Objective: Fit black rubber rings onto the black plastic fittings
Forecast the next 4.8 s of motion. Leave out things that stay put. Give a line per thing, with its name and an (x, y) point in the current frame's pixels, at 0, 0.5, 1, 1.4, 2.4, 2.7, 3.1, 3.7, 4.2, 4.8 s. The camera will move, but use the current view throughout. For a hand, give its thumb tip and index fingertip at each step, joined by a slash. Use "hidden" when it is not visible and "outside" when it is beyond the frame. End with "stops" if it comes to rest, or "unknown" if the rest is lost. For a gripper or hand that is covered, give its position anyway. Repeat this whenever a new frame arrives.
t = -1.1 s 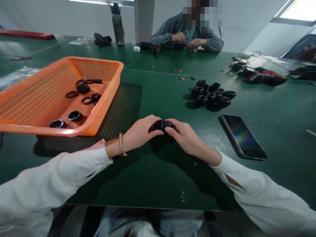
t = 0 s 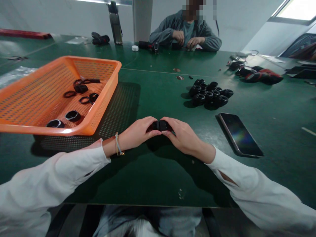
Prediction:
right hand: (163, 130)/(158, 126) (163, 125)/(159, 126) (162, 128)/(158, 118) (161, 129)/(158, 122) (161, 123)/(163, 132) (163, 127)/(158, 118) (161, 128)/(159, 122) (164, 128)/(160, 122) (164, 125)/(161, 129) (163, 122)/(162, 129)

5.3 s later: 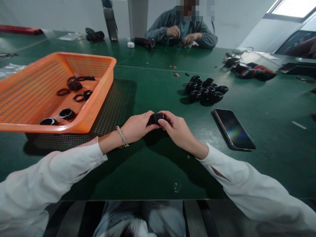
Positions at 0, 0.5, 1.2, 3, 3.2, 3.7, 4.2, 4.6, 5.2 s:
black plastic fitting with ring: (158, 118) (157, 123) (183, 104) (195, 98) stops
black shiny-rimmed fitting: (49, 122) (49, 122) (49, 122) hidden hidden hidden hidden (56, 31) (157, 116)
black shiny-rimmed fitting: (67, 115) (67, 115) (67, 115) hidden (80, 107) (58, 94) (61, 100) stops
black threaded plastic fitting: (75, 86) (75, 86) (75, 86) (75, 86) (75, 86) (75, 86) (74, 85) (70, 34) (152, 115)
right hand: (159, 120)/(155, 117) (158, 120)/(160, 128) (177, 107)/(179, 103) (190, 100)/(197, 96) (190, 101)/(197, 96) (190, 101)/(197, 96) (191, 101)/(197, 96) (193, 98)/(202, 88) (159, 113)/(154, 119)

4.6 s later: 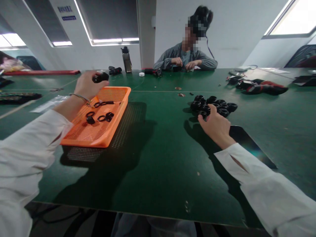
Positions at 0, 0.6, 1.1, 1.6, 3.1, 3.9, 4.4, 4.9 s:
black shiny-rimmed fitting: (98, 78) (164, 132) (167, 132) (164, 136) stops
black threaded plastic fitting: (104, 77) (161, 131) (153, 136) (157, 137) stops
left hand: (110, 80)/(101, 77) (159, 138)/(165, 126) (160, 142)/(159, 136) (158, 143)/(159, 135) (160, 140)/(160, 135) (160, 141)/(159, 137) (160, 142)/(160, 136) (160, 141)/(161, 135)
right hand: (199, 115)/(207, 106) (166, 130)/(162, 135) (165, 136)/(166, 130) (166, 140)/(159, 132) (168, 141)/(165, 131) (168, 143)/(163, 134) stops

